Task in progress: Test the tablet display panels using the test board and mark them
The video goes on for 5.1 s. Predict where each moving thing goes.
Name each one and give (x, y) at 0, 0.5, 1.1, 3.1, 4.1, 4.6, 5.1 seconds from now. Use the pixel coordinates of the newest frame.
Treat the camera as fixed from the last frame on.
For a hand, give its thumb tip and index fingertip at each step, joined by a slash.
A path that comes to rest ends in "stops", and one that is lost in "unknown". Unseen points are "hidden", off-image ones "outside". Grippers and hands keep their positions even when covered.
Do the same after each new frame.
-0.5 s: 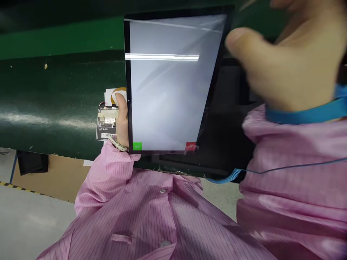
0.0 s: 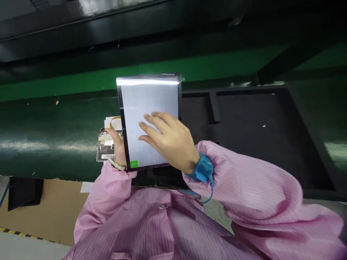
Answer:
tablet display panel: (153, 118) (151, 123) (151, 124) (193, 130) (179, 134) stops
right hand: (139, 137)/(137, 123) (158, 145)/(169, 117) (156, 137)/(150, 124) (211, 95)/(210, 93) (136, 145)/(137, 150) (133, 141)/(136, 148) (179, 99)/(180, 104)

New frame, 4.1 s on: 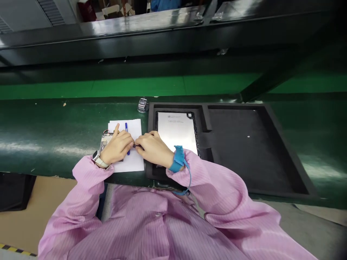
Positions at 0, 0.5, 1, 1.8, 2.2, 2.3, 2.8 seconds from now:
tablet display panel: (177, 139) (177, 139) (177, 141) (196, 129) (157, 59) (151, 61) (129, 67)
left hand: (132, 142)/(131, 149) (133, 141)/(132, 147) (158, 158)/(155, 134) (172, 143)/(167, 141) (134, 72)/(136, 70) unknown
right hand: (137, 146)/(137, 151) (134, 143)/(137, 150) (177, 109)/(177, 113) (220, 87)/(218, 96) (249, 119)/(243, 107) (242, 132)/(235, 123) (203, 186)/(206, 160)

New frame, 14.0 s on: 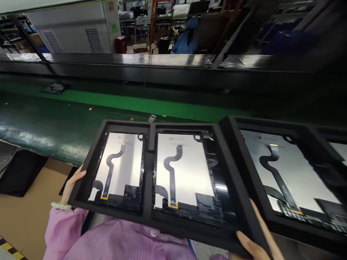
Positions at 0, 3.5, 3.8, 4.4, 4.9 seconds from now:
black foam tray with two display panels: (155, 173) (152, 162) stops
small black stamp: (152, 118) (152, 118) (145, 119) (142, 117) (135, 115)
left hand: (90, 170)/(92, 159) (112, 148)/(116, 142) (116, 151)/(121, 143) (115, 150)/(120, 143) (112, 152)/(117, 146)
right hand: (236, 224)/(247, 203) (162, 153)/(163, 131) (135, 120)/(137, 109) (136, 121)/(137, 111) (140, 165)/(148, 141)

